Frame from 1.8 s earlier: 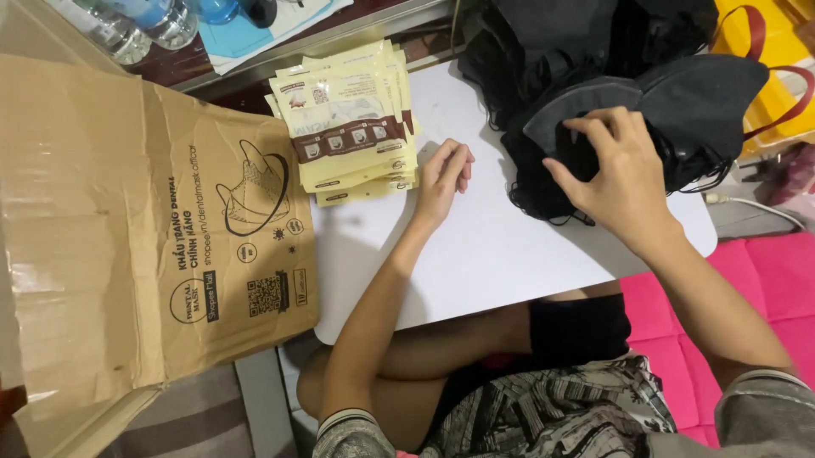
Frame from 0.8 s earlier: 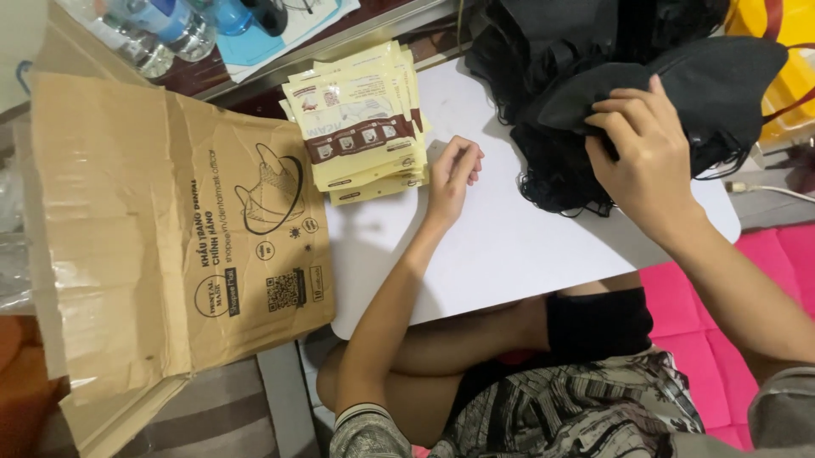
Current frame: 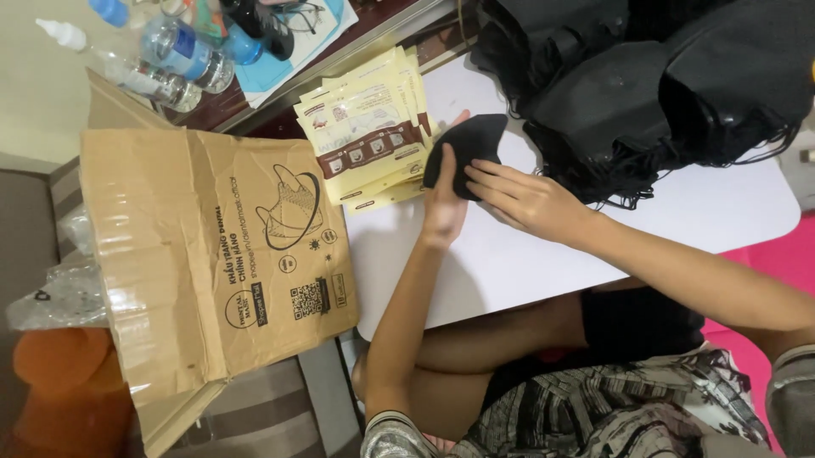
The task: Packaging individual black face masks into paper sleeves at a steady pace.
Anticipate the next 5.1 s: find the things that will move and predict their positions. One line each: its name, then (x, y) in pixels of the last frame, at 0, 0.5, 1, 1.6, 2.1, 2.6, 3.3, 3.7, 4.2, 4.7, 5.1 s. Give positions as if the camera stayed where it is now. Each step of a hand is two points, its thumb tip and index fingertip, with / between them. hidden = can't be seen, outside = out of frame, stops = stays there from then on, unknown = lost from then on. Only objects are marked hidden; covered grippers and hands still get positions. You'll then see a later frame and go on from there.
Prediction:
stack of black face masks: (466, 150) (480, 163) (479, 171) (477, 177) (476, 179) (474, 181) (477, 180) (471, 180) (472, 181) (472, 179) (472, 174)
black face mask: hidden hidden hidden (593, 99) (595, 103) (588, 103) (599, 101) (462, 180) (474, 175) (472, 176) hidden
left hand: (444, 145)/(459, 112) (462, 166)/(473, 130) (456, 169)/(468, 138) (455, 172)/(470, 139) (455, 173)/(472, 142) (451, 176)/(471, 142) (454, 172)/(472, 143) (453, 170)/(465, 140) (441, 168)/(460, 138) (420, 171)/(459, 137) (458, 172)/(456, 135)
right hand: (485, 196)/(472, 184) (480, 215)/(476, 190) (506, 227)/(467, 206) (581, 155)/(584, 119) (587, 151)/(601, 116) (589, 156)/(596, 128) (623, 118)/(613, 96) (477, 203)/(470, 193) (486, 198)/(466, 184) (485, 203)/(463, 184) (482, 217)/(464, 179)

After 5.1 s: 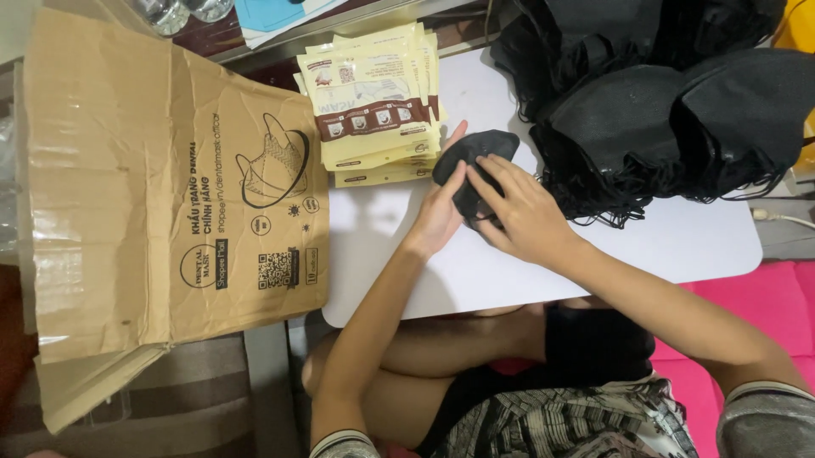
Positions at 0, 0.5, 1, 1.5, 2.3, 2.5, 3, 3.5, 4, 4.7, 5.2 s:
black face mask: hidden (621, 114) (616, 117) (614, 116) (479, 167) (474, 159) (474, 161) hidden hidden hidden hidden
black face mask: hidden hidden hidden hidden hidden hidden hidden hidden (599, 125) (595, 109) (595, 106)
left hand: (460, 161)/(462, 124) (460, 159)/(469, 126) (465, 162)/(475, 131) (463, 160)/(473, 129) (449, 158)/(457, 128) (452, 166)/(462, 143) (416, 157)/(455, 125) (457, 158)/(467, 143) (458, 164)/(460, 131) stops
right hand: (476, 211)/(466, 169) (524, 240)/(519, 222) (589, 168)/(611, 137) (618, 168)/(612, 144) (493, 204)/(486, 190) (465, 200)/(460, 190) (467, 194)/(459, 185) (458, 218)/(458, 189) (473, 196)/(468, 194) (572, 149)/(595, 118) (597, 141)/(598, 126)

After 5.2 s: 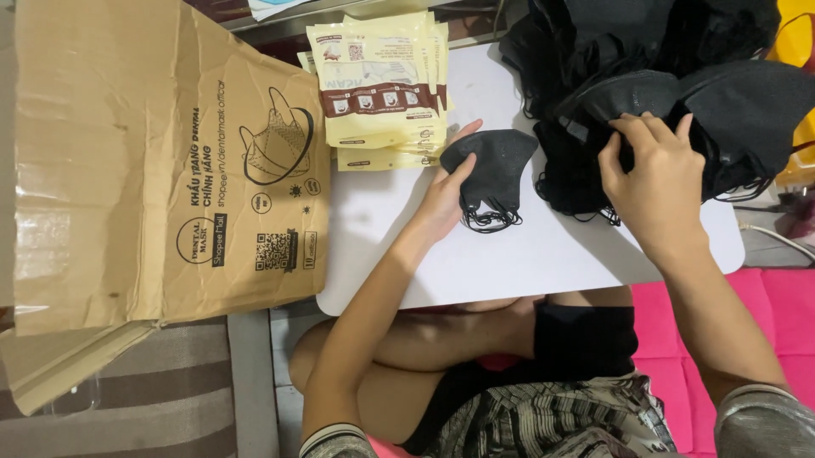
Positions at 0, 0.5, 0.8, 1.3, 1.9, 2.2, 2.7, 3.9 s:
stack of black face masks: (492, 167) (492, 164) (482, 165) (485, 164) (491, 160) (490, 172) (478, 200) (468, 208)
black face mask: (618, 104) (579, 129) (490, 152) (490, 158) hidden hidden hidden hidden
black face mask: hidden hidden hidden hidden hidden hidden (641, 116) (620, 114)
left hand: (477, 156)/(481, 124) (475, 153)/(479, 122) (464, 153)/(465, 119) (465, 155)/(470, 124) (461, 152)/(463, 116) (466, 160)/(468, 125) (460, 189)/(462, 167) (451, 203)/(448, 172)
right hand: (617, 139)/(620, 124) (563, 162)/(569, 156) (481, 181)/(487, 176) (483, 182)/(477, 173) (472, 219)/(473, 178) (524, 165)/(552, 116) (505, 172)/(506, 193) (612, 163)/(625, 134)

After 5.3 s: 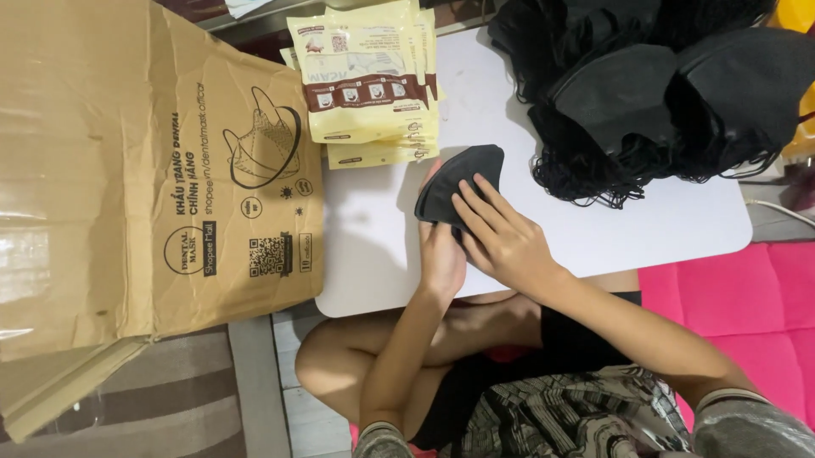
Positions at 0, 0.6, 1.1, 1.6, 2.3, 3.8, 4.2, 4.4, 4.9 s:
black face mask: hidden hidden (617, 94) (615, 87) (614, 84) (469, 188) (470, 188) hidden hidden
left hand: (442, 195)/(434, 164) (459, 197)/(447, 165) (443, 191)/(446, 173) (448, 197)/(447, 172) (448, 197)/(449, 173) (448, 200)/(453, 184) (432, 208)/(449, 178) (441, 192)/(444, 174) (444, 202)/(442, 175)
right hand: (463, 223)/(452, 197) (461, 243)/(458, 196) (477, 244)/(465, 204) (580, 142)/(608, 89) (624, 131)/(613, 106) (479, 225)/(458, 210) (487, 233)/(458, 210) (482, 253)/(452, 213) (580, 142)/(598, 101)

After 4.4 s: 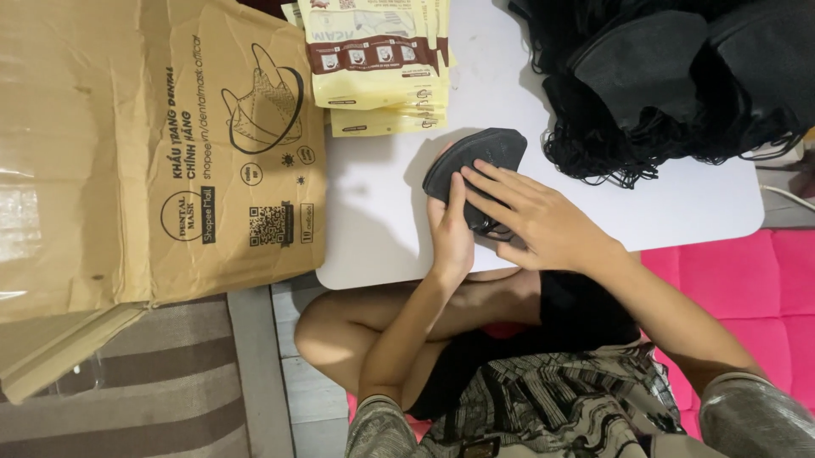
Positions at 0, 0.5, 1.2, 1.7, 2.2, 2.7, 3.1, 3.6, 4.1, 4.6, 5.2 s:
stack of black face masks: (474, 169) (477, 173) (479, 177) (479, 176) (480, 175) (470, 173) (476, 172) (478, 174) (480, 176) (493, 184) (498, 183)
black face mask: (637, 66) (637, 66) (641, 58) (644, 59) (619, 81) (479, 166) (481, 168) hidden hidden hidden hidden
left hand: (453, 168)/(456, 149) (455, 179)/(453, 151) (455, 178)/(455, 153) (456, 178)/(456, 152) (457, 177)/(457, 151) (453, 167)/(454, 151) (433, 164)/(455, 142) (458, 166)/(458, 151) (463, 164)/(461, 152) (477, 164)/(472, 154) (487, 177)/(485, 168)
right hand: (492, 234)/(464, 191) (604, 119)/(629, 75) (649, 100)/(639, 77) (645, 96)/(639, 77) (635, 111)/(636, 94) (470, 208)/(467, 198) (473, 221)/(470, 202) (475, 249)/(472, 211) (511, 195)/(505, 184) (521, 187)/(521, 178) (518, 182)/(520, 196)

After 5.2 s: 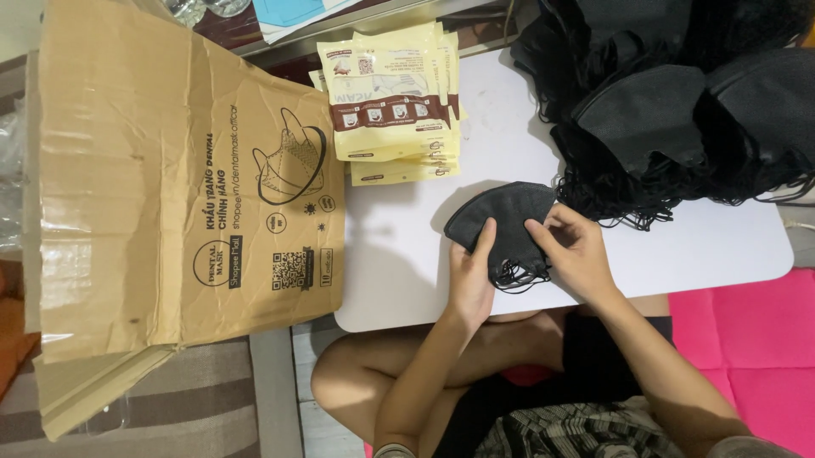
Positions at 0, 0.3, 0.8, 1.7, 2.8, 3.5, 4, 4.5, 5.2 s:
stack of black face masks: (504, 224) (497, 222) (495, 219) (496, 218) (490, 223) stops
black face mask: hidden (642, 118) (642, 118) (614, 145) (501, 216) hidden hidden hidden hidden
left hand: (493, 219)/(491, 210) (485, 211)/(483, 206) (479, 221)/(480, 202) (480, 221)/(476, 196) (481, 230)/(487, 218) (465, 215)/(469, 211) (465, 224)/(476, 214) stops
right hand: (523, 223)/(527, 235) (538, 222)/(535, 227) (629, 162)/(654, 131) (620, 177)/(619, 167) (501, 255)/(493, 249) (501, 292)/(497, 272) (618, 172)/(647, 117) (623, 171)/(639, 133) (652, 145)/(655, 135)

